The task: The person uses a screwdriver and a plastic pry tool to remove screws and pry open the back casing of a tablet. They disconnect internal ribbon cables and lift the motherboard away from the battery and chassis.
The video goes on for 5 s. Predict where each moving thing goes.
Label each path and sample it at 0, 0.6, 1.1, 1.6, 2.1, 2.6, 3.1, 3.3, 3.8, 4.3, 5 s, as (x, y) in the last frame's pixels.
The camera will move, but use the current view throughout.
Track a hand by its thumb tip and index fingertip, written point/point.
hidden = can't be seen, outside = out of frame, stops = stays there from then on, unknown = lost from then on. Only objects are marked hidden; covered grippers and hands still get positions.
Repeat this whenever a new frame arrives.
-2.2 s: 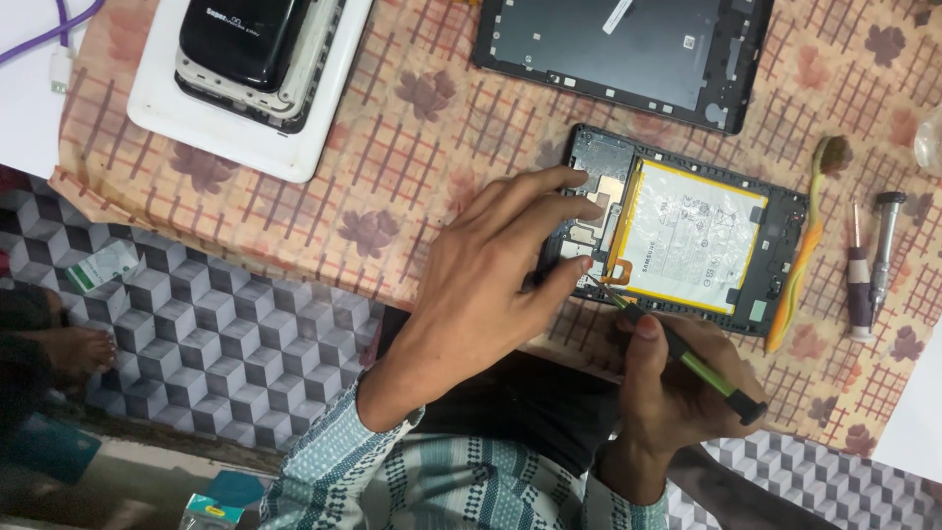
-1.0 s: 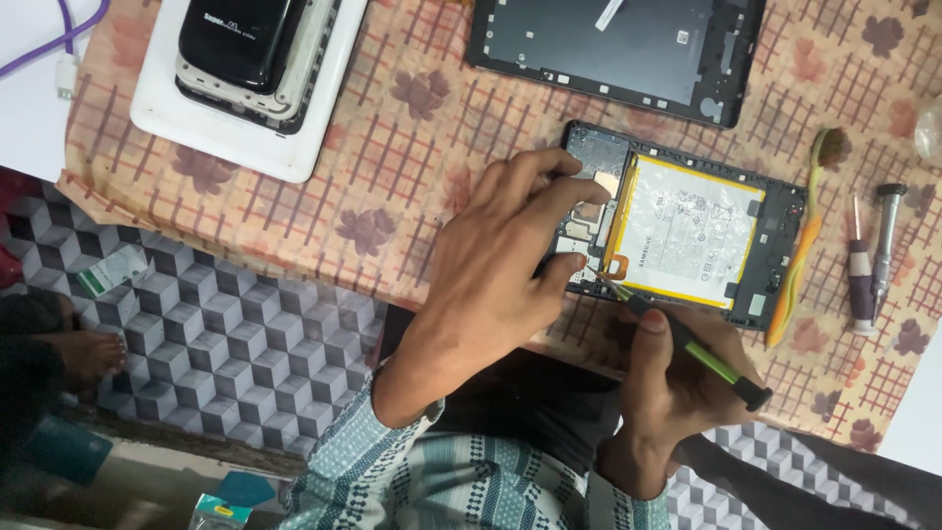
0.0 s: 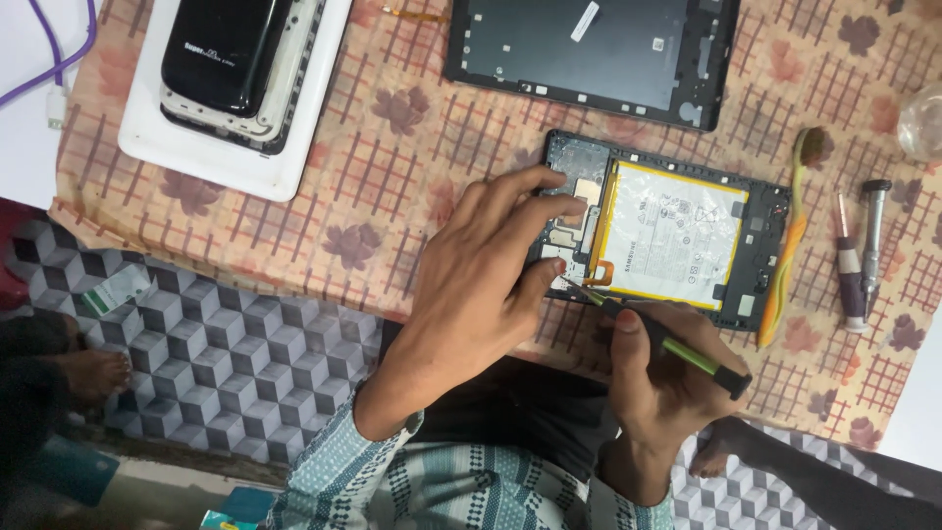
black and green screwdriver: (661, 337) (678, 328) (671, 325) (671, 323) (666, 323) (669, 277) (654, 259) (658, 276) (631, 267) (598, 283) (609, 296)
left hand: (547, 266)/(570, 202) (553, 248)/(579, 192) (548, 253)/(572, 196) (552, 253)/(576, 198) (565, 259)/(575, 199) (547, 250)/(576, 202) (547, 254)/(574, 203) (540, 253)/(570, 203) (543, 263)/(574, 219) (535, 267)/(566, 223) (542, 286)/(568, 258)
right hand: (630, 309)/(640, 302) (649, 301)/(657, 291) (645, 301)/(654, 292) (648, 299)/(653, 289) (643, 300)/(644, 295) (616, 286)/(625, 271) (617, 275)/(729, 224) (610, 280)/(693, 236) (592, 290)/(685, 247) (591, 309)/(640, 266) (587, 307)/(647, 262)

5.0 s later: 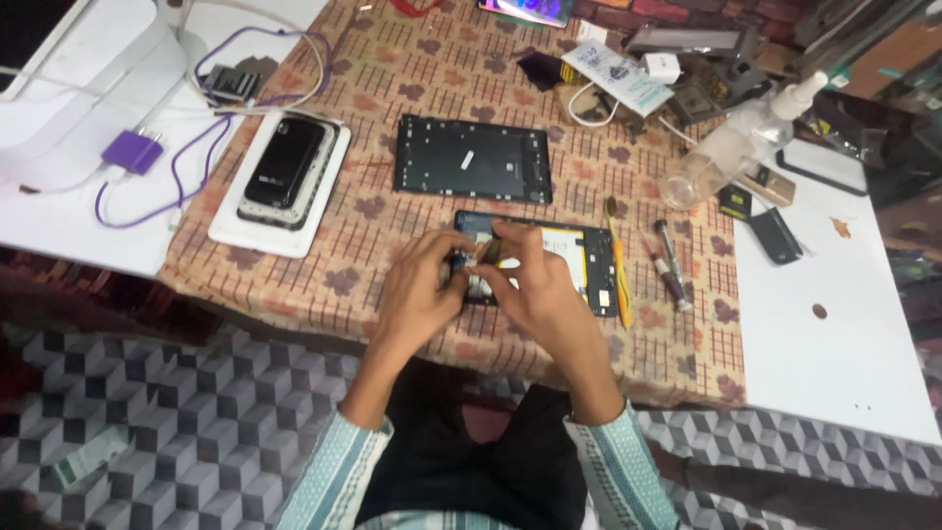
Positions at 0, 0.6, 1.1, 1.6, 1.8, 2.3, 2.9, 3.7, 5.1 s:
black and green screwdriver: (493, 252) (489, 255) (489, 240) (507, 256) (507, 261) (507, 230) (511, 240) (496, 237) (507, 232)
left hand: (460, 268)/(470, 243) (455, 261)/(460, 237) (445, 256)/(459, 225) (445, 245)/(462, 220) (443, 238)/(460, 216) (447, 232)/(457, 202) (454, 236)/(461, 210) (452, 238)/(458, 212) (443, 251)/(458, 215)
right hand: (484, 265)/(504, 223) (488, 267)/(511, 225) (480, 264)/(518, 228) (488, 280)/(497, 266) (498, 264)/(513, 230) (482, 257)/(538, 214) (487, 268)/(534, 228) (485, 270)/(521, 220) (490, 268)/(512, 198)

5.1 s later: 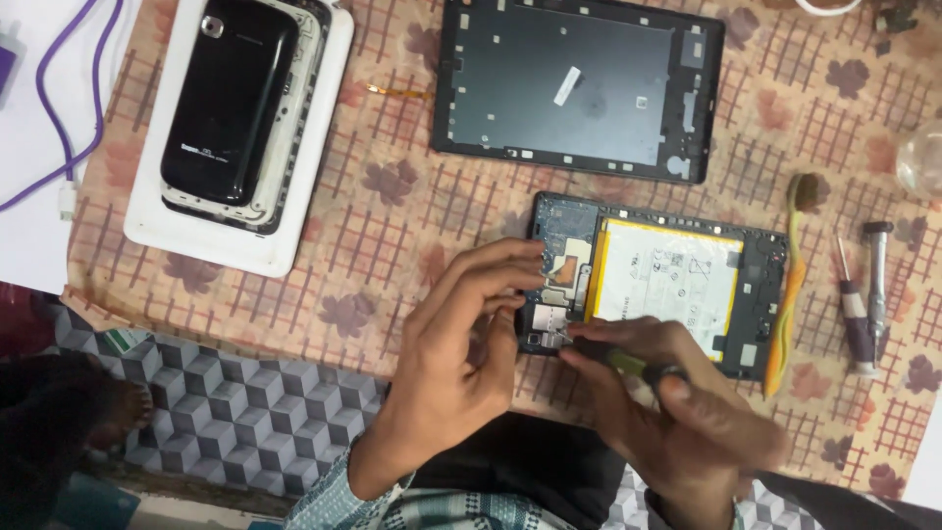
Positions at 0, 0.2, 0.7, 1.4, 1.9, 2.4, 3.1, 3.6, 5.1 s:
black and green screwdriver: (624, 361) (618, 360) (606, 351) (664, 334) (684, 387) (597, 458) (721, 479) (686, 257) (706, 334)
left hand: (500, 317)/(533, 274) (500, 322)/(531, 275) (496, 330)/(530, 282) (500, 336)/(532, 282) (550, 373)/(563, 276) (529, 345)/(565, 268) (534, 341)/(574, 264) (535, 339)/(570, 273) (544, 319)/(540, 266)
right hand: (576, 373)/(660, 354) (568, 351)/(674, 361) (590, 364)/(597, 346) (619, 331)/(767, 333) (653, 375)/(730, 375) (564, 425)/(612, 476) (687, 478)/(722, 459) (652, 270)/(687, 254) (717, 335)/(723, 344)

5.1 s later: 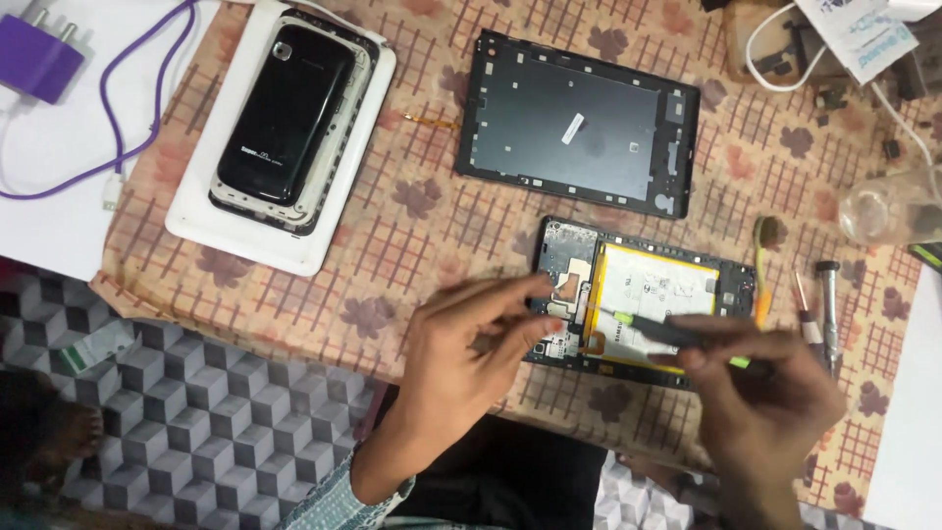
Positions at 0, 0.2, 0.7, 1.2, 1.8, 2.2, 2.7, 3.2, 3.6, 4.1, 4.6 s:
black and green screwdriver: (689, 340) (653, 361) (644, 369) (647, 376) (674, 406) (667, 397) (659, 419) (695, 383) (694, 347) (691, 344) (687, 305)
left hand: (549, 321)/(547, 274) (559, 344)/(560, 302) (554, 349)/(559, 320) (565, 351)/(564, 334) (554, 364)/(559, 349) (552, 367)/(557, 352) (543, 350)/(564, 337) (574, 362)/(568, 302) (606, 375)/(594, 299) (605, 366)/(591, 298) (602, 358)/(596, 295)
right hand: (699, 341)/(704, 348) (665, 368)/(679, 368) (654, 381)/(670, 383) (651, 381)/(661, 387) (678, 415)/(707, 414) (664, 406)/(700, 408) (631, 414)/(687, 418) (685, 376)/(727, 394) (682, 332)/(719, 347) (677, 332)/(714, 349) (655, 310)/(750, 293)

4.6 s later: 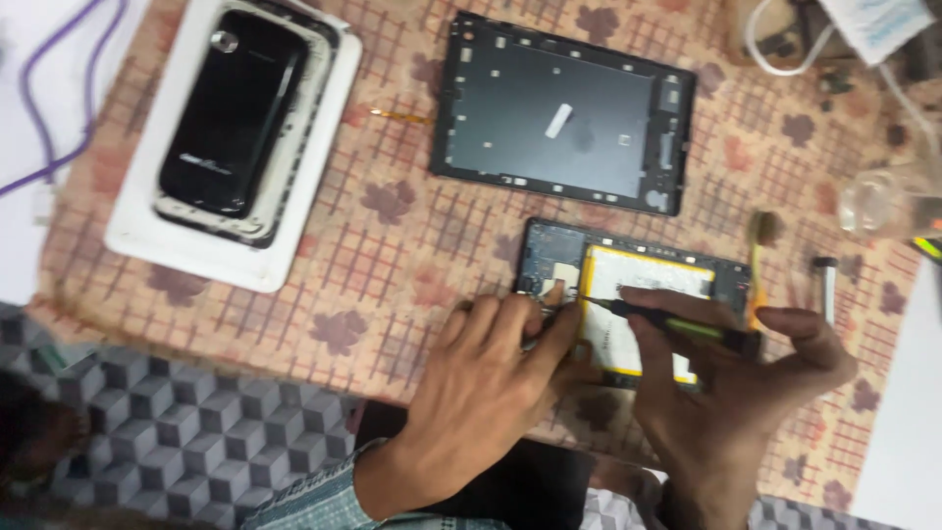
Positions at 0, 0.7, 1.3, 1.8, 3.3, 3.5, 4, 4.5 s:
black and green screwdriver: (670, 322) (657, 293) (643, 290) (652, 298) (652, 294) (650, 301) (641, 312) (642, 308)
left hand: (580, 375)/(575, 308) (575, 374)/(564, 314) (576, 376)/(573, 325) (574, 376)/(568, 327) (580, 386)/(571, 333) (566, 387)/(572, 336) (571, 390)/(565, 343) (576, 390)/(575, 331)
right hand: (636, 325)/(737, 314) (627, 303)/(752, 292) (610, 301)/(683, 301) (619, 313)/(756, 302) (615, 315)/(643, 290) (605, 310)/(715, 289) (615, 325)/(615, 306) (600, 336)/(648, 297)

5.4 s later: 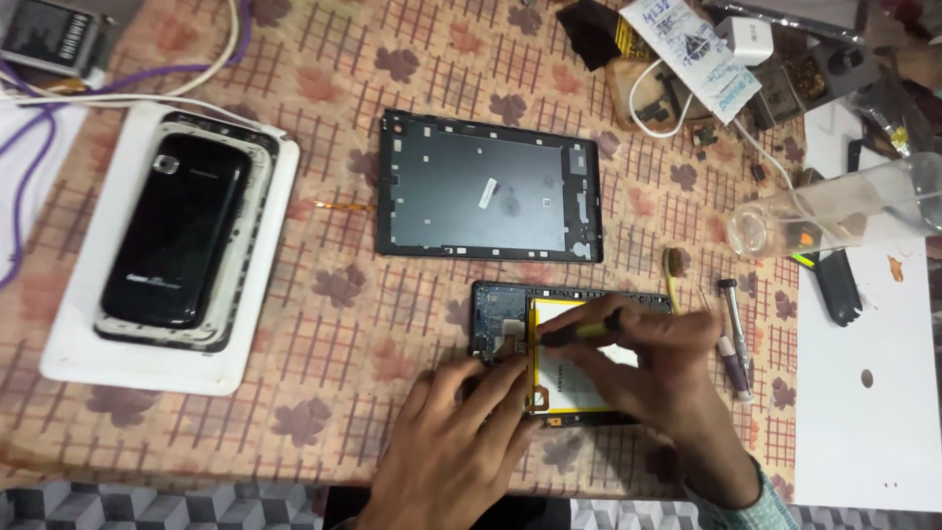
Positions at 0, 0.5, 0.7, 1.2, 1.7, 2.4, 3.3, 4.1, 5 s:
black and green screwdriver: (580, 331) (572, 335) (563, 365) (579, 342) (636, 401) (577, 412) (575, 408) (616, 411) (433, 269)
left hand: (532, 432)/(519, 381) (536, 425)/(517, 376) (537, 422)/(519, 380) (512, 440)/(513, 393) (491, 410)/(493, 368) (488, 400)/(453, 332) (465, 432)/(443, 335) (475, 396)/(430, 341) (485, 421)/(462, 369)
right hand: (555, 352)/(564, 330) (616, 335)/(538, 332) (582, 371)/(536, 362) (544, 353)/(639, 342) (599, 407)/(705, 375) (564, 420)/(565, 408) (563, 419)/(563, 401) (607, 407)/(666, 394) (439, 282)/(415, 257)

